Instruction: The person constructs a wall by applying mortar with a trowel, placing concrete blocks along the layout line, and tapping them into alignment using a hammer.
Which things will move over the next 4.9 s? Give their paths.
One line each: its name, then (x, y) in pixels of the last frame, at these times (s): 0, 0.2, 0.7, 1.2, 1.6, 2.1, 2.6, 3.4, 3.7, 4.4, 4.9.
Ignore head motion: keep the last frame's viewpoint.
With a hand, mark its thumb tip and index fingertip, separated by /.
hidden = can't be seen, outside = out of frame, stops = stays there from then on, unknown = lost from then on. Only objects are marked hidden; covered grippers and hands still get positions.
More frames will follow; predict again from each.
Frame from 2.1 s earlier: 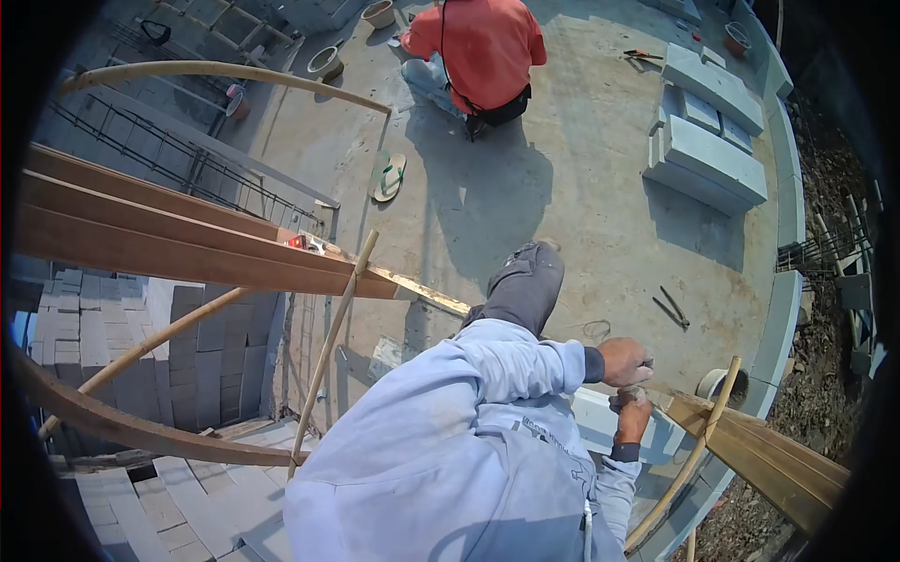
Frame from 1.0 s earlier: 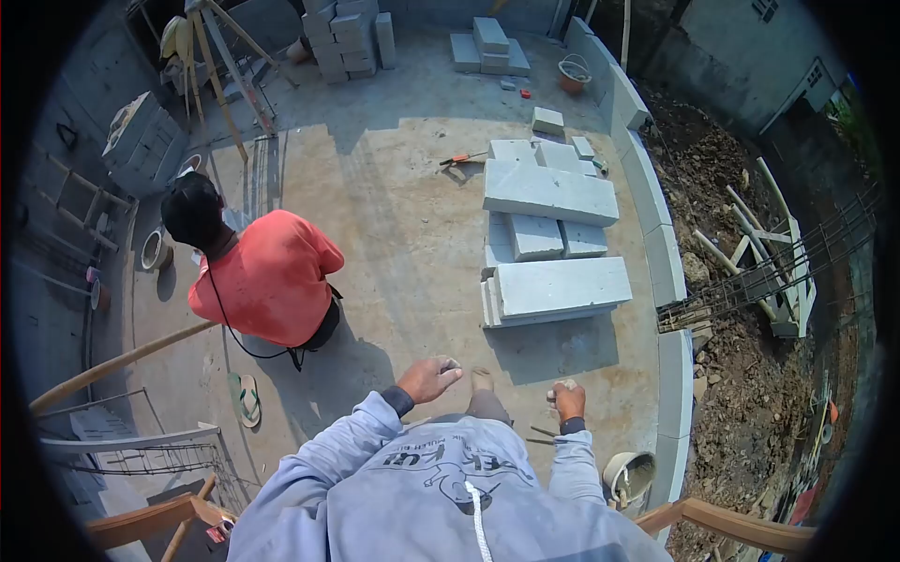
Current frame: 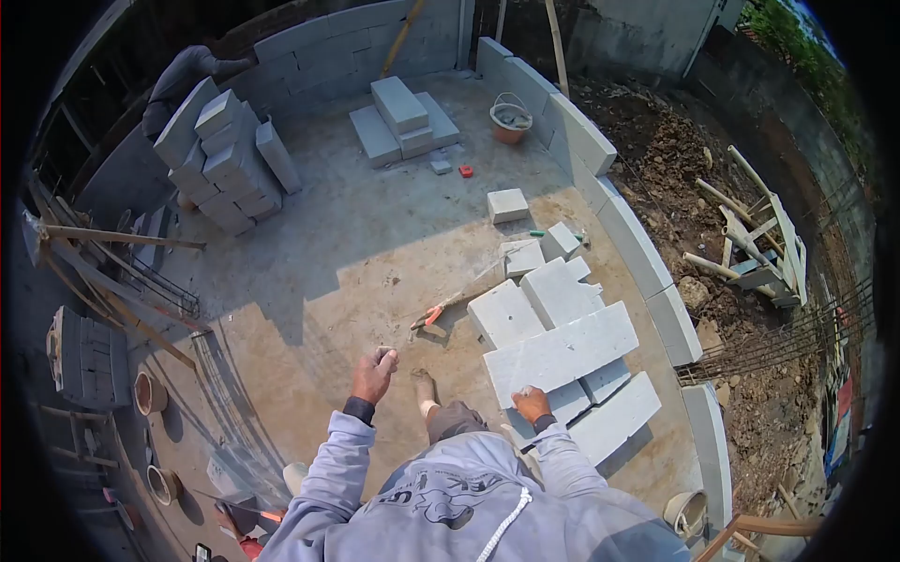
pink mortar bucket: (510, 122) (510, 122) (510, 122) (510, 122) (510, 122) (510, 122) (510, 122) (532, 126) (546, 146) (559, 177) (558, 179)
wooden-handled trowel: (519, 122) (519, 122) (519, 122) (519, 122) (519, 122) (519, 122) (519, 122) (538, 136) (549, 150) (561, 184) (558, 186)
green-handled hammer: (541, 233) (541, 233) (541, 233) (541, 233) (541, 233) (541, 233) (541, 233) (541, 233) (560, 248) (532, 220) (514, 235)
left hand: (391, 352)/(395, 356) (383, 321)/(382, 325) (351, 201)/(351, 208) (418, 111)/(416, 118) (478, 86)/(474, 90) (492, 95)/(487, 92) (501, 102)/(498, 98) (535, 106)/(531, 102) (550, 113)/(548, 106) (570, 152)/(565, 146) (571, 154)/(565, 149)
right hand: (514, 396)/(519, 399) (466, 324)/(475, 326) (437, 214)/(452, 218) (490, 217)/(492, 224) (560, 138)/(562, 143) (543, 167)/(538, 167) (546, 133)/(544, 138) (540, 207)/(539, 216) (539, 232)/(539, 239) (517, 208)/(516, 214) (571, 230)/(568, 249)

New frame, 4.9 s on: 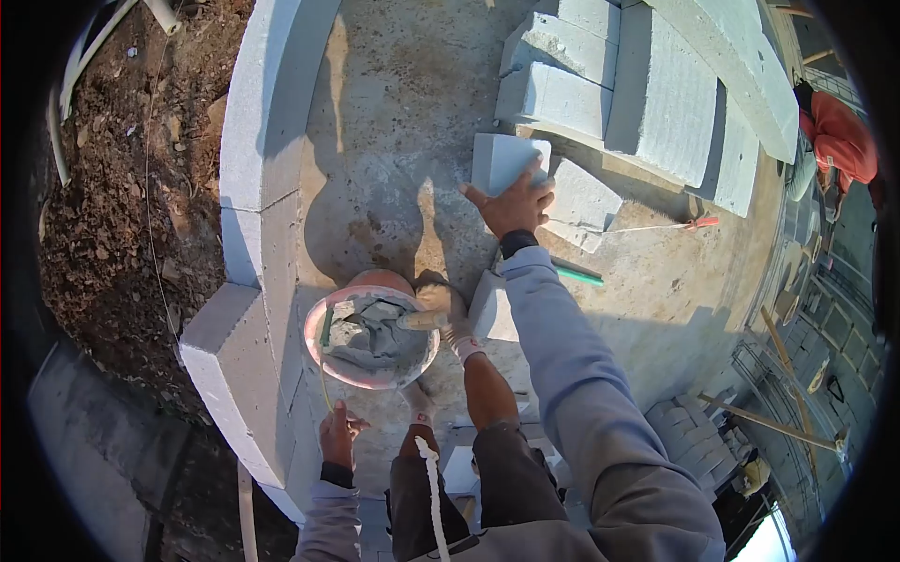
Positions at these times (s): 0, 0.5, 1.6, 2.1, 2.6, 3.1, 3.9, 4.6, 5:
pink mortar bucket: (371, 333) (375, 335) (392, 328) (396, 84) outside outside outside outside outside
wooden-handled trowel: (404, 322) (409, 320) (434, 295) (433, 13) outside outside outside outside outside
small cut concrete block: (509, 167) (579, 288) (548, 361) stops
left hand: (337, 402)/(352, 420) (341, 392)/(352, 409) (354, 354)/(361, 374) (348, 35)/(354, 58) outside (391, 34)/(383, 43) outside outside outside
right hand: (472, 195)/(543, 160) (581, 340)/(645, 300) (575, 401)/(580, 384) (649, 324)/(655, 301) (576, 78)/(578, 74) outside outside outside outside

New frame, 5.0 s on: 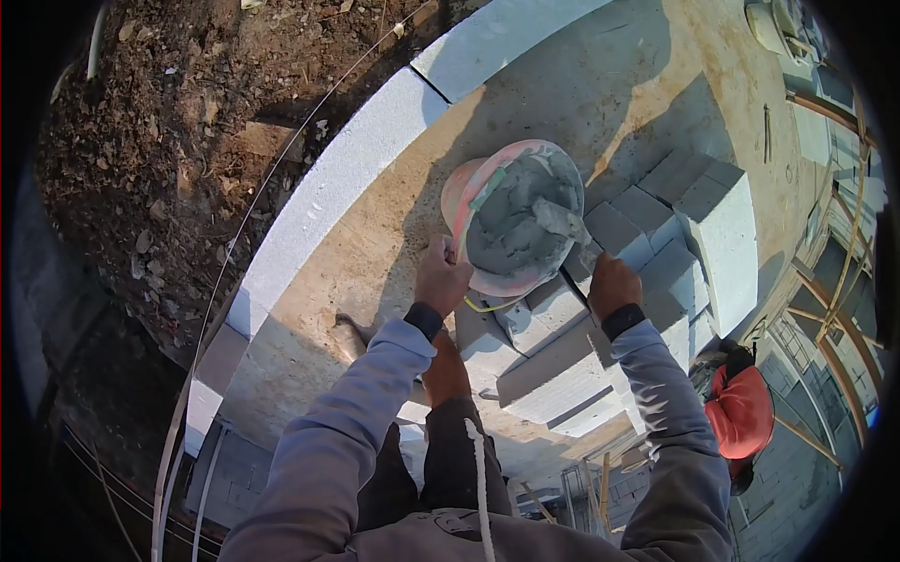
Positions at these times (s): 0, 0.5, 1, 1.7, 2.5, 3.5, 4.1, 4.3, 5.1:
pink mortar bucket: (515, 218) (517, 223) (513, 218) (510, 220) (480, 226) stops
wooden-handled trowel: (571, 230) (527, 285) (523, 259) (497, 258) (522, 276) (255, 303) (323, 230) (337, 234) (343, 226)
left hand: (467, 264)/(454, 255) (464, 265)/(458, 252) (446, 253)/(444, 240) (449, 273)/(443, 263) (349, 312)/(341, 290) (228, 409)/(211, 406) (225, 402)/(212, 401) stops
right hand: (599, 274)/(604, 270) (545, 341)/(554, 331) (514, 322)/(534, 309) (478, 315)/(497, 305) (511, 339)/(518, 339) (285, 307)/(275, 299) (366, 240)/(343, 228) (379, 241)/(363, 224) (327, 259)/(343, 252)

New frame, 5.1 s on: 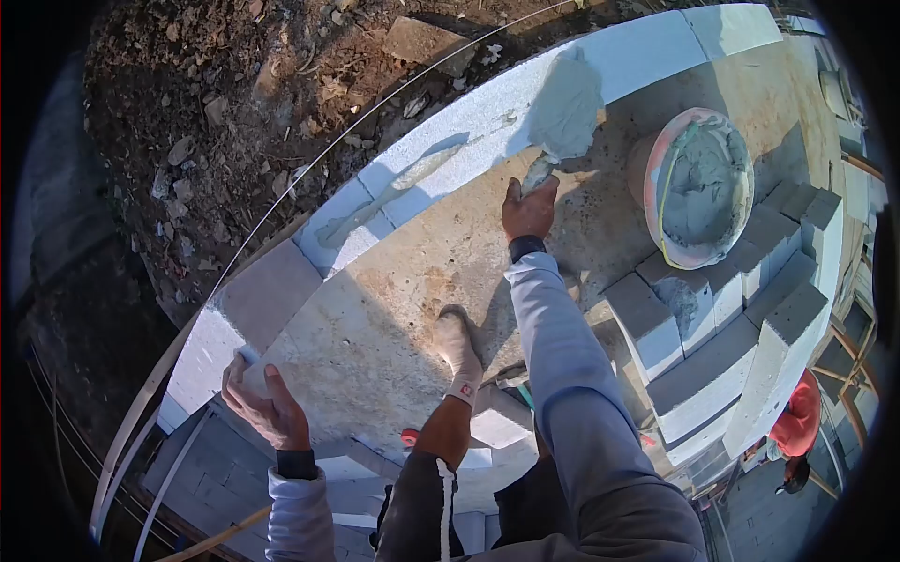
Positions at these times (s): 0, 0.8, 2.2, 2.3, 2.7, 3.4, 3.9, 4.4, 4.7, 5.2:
wooden-handled trowel: (557, 136) (578, 113) (706, 219) (684, 202) (739, 238) (350, 238) (409, 206) (380, 252) (348, 283) (391, 251)
left hand: (264, 365)/(236, 354) (270, 374)/(240, 363) (283, 360)/(244, 356) (285, 359)/(245, 354) (278, 374)/(241, 361) (260, 383)/(233, 362) (252, 380)/(230, 364) stops
right hand: (510, 178)/(540, 173) (560, 171)/(563, 188) (707, 273)/(716, 271) (685, 257)/(694, 254) (726, 303)/(725, 299) (424, 250)/(410, 234) (489, 261)/(476, 227) (391, 312)/(408, 316) (354, 330)/(387, 328) (404, 313)/(440, 306)

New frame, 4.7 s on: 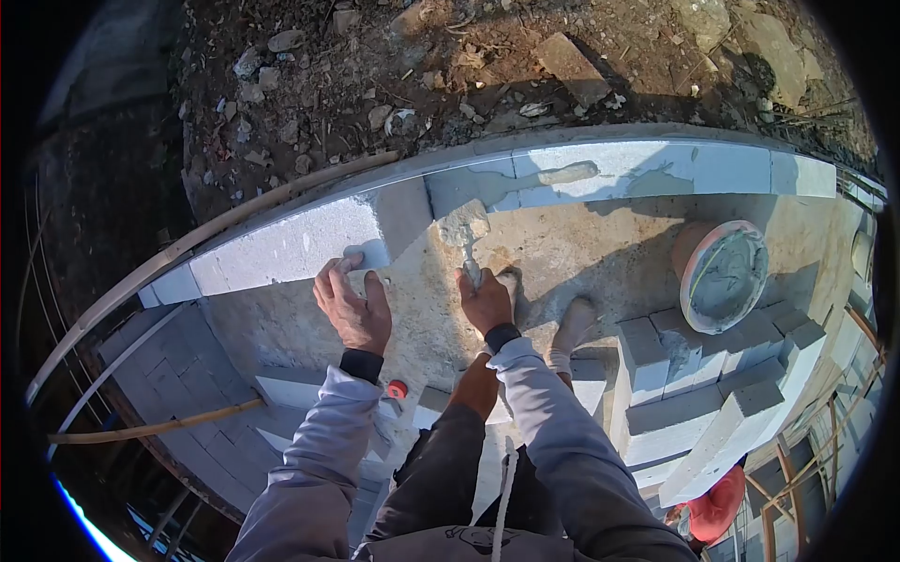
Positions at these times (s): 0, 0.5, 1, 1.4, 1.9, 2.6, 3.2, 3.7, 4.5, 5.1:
wooden-handled trowel: (465, 233) (516, 224) (598, 211) (689, 201) (735, 197) (741, 197) (708, 238) (582, 248) (567, 195) (582, 234)
right hand: (458, 273)/(478, 282) (509, 275)/(532, 281) (587, 263)/(605, 272) (676, 245)/(684, 251) (721, 225)/(712, 240) (730, 218)/(709, 229) (699, 270)/(674, 280) (580, 294)/(563, 300) (558, 254)/(568, 258) (578, 309)/(598, 295)

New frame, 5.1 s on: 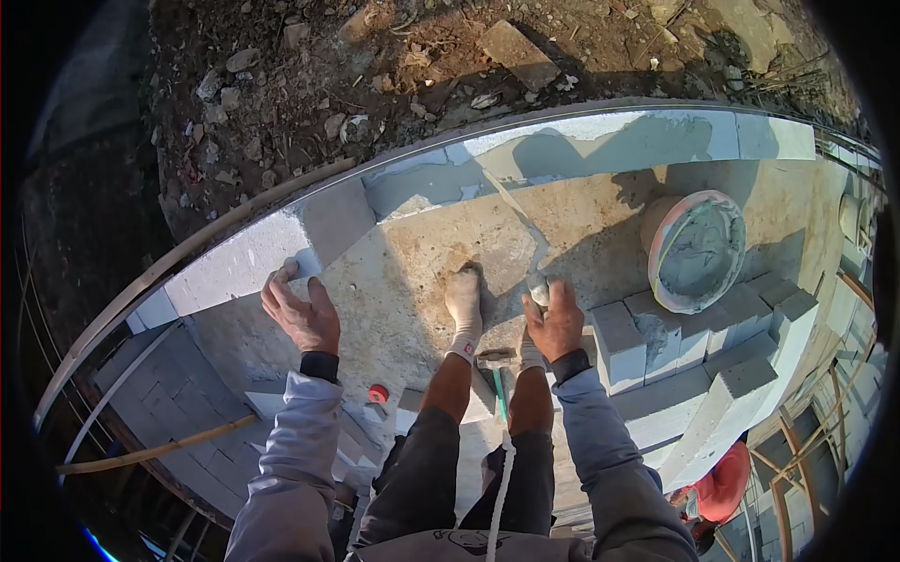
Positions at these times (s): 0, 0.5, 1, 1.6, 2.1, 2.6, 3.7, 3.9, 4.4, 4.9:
wooden-handled trowel: (525, 221) (570, 116) (526, 188) (535, 213) (546, 210) (416, 277) (712, 264) (697, 274) (706, 294) (714, 291)
right hand: (528, 300)/(548, 283) (603, 167)/(608, 164) (517, 254)/(526, 261) (521, 284)/(546, 276) (528, 276)/(535, 283) (445, 336)/(438, 349) (706, 297)/(709, 297) (699, 316)/(704, 315) (687, 351)/(695, 351) (681, 329)/(681, 332)

